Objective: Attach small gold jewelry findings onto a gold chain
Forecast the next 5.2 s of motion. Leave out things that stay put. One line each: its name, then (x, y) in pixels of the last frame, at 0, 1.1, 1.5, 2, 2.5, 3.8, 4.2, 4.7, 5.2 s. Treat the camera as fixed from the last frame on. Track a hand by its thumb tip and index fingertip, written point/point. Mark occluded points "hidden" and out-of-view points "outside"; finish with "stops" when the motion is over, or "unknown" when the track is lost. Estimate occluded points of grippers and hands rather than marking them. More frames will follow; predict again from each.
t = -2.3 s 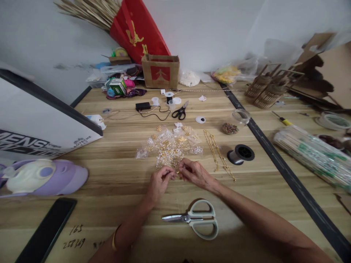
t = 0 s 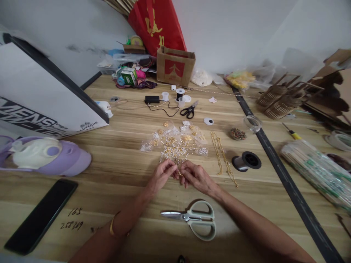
left hand: (179, 166)/(176, 171) (177, 166)/(174, 170) (176, 164)/(172, 169) (177, 166)/(180, 169) (182, 175)/(180, 172) (179, 174)/(177, 175) (180, 171)/(180, 173) (180, 173)/(180, 175) (180, 169)/(177, 172)

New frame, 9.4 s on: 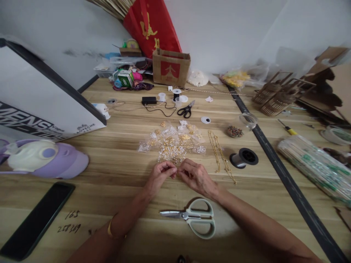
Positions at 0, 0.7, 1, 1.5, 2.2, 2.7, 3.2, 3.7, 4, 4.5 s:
right hand: (180, 173)/(178, 177) (179, 176)/(177, 177) (179, 176)/(177, 176) (180, 175)/(174, 167) (182, 170)/(179, 173) (179, 172)/(178, 174) (178, 173)/(180, 174) stops

